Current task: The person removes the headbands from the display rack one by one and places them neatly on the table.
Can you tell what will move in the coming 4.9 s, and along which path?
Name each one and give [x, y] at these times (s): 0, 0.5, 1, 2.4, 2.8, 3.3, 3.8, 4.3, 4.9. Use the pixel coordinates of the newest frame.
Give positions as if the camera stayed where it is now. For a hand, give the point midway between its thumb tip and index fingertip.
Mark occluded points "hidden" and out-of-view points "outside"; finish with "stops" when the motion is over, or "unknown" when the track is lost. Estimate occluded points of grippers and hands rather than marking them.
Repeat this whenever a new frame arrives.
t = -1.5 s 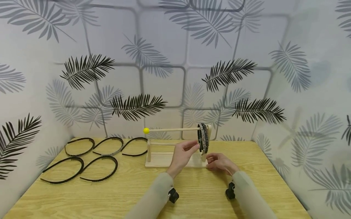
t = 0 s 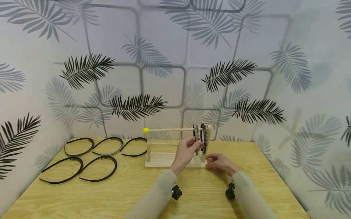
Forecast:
black headband with silver patterned trim: [197, 134] [188, 135] [177, 132] [156, 130] [151, 129] [145, 127] [141, 126] [138, 137] [132, 148]
left hand: [200, 138] [191, 136] [180, 135] [157, 134] [152, 133] [148, 132] [146, 132] [145, 139] [136, 154]

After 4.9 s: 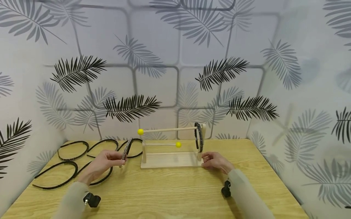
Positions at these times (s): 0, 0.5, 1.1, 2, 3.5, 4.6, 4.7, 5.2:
black headband with silver patterned trim: [127, 149] [131, 165] [136, 175] [137, 180] [127, 179] stops
left hand: [132, 156] [128, 170] [126, 181] [128, 182] [165, 155] [180, 146] [182, 145] [192, 141]

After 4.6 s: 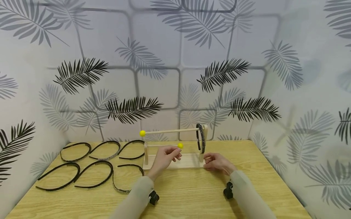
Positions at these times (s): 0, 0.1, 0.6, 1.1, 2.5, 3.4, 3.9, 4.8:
black toothed headband: [202, 137] [202, 137] [202, 137] [202, 136] [191, 135] [178, 133] [172, 132] [153, 131]
left hand: [181, 147] [184, 147] [194, 142] [204, 139] [196, 137] [182, 137] [176, 138] [157, 134]

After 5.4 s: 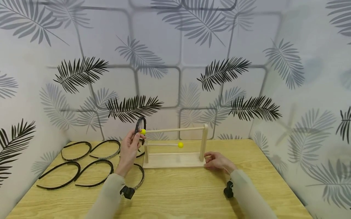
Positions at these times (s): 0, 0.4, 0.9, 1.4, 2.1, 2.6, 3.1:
black toothed headband: [139, 125] [137, 128] [139, 131] [141, 132] [161, 150] [172, 172] [173, 180]
left hand: [145, 130] [147, 133] [150, 139] [153, 141] [169, 163] [174, 181] [171, 190]

